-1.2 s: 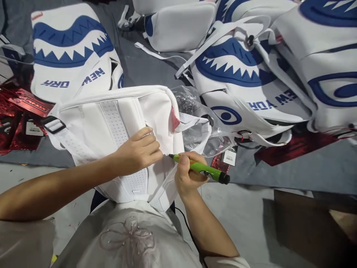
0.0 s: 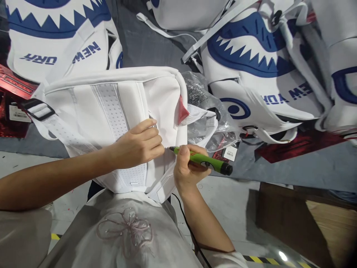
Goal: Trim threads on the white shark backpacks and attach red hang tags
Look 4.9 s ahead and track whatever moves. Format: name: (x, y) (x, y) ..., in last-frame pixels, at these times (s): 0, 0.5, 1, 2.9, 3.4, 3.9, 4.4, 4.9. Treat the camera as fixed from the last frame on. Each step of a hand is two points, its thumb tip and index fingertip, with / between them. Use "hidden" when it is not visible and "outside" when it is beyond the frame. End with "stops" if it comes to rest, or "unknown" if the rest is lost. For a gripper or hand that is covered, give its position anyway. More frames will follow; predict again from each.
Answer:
white shark backpack: (127, 130) (125, 128) (128, 145) (109, 211) (114, 244) (122, 208) (133, 177) (131, 170)
green thread trimming pen: (202, 159) (200, 156) (196, 154) (223, 255) (130, 262) (140, 227) (156, 180) (152, 156)
left hand: (159, 142)/(154, 148) (159, 143)/(155, 151) (160, 143)/(157, 147) (150, 208)/(125, 202) (88, 225)/(92, 234) (125, 150)/(148, 111) (134, 140)/(159, 103) (140, 133)/(159, 100)
right hand: (181, 145)/(181, 149) (179, 144)/(178, 148) (177, 145)/(175, 149) (168, 220)/(173, 187) (114, 242)/(91, 256) (131, 199)/(115, 213) (146, 172)/(146, 163) (144, 161)/(138, 154)

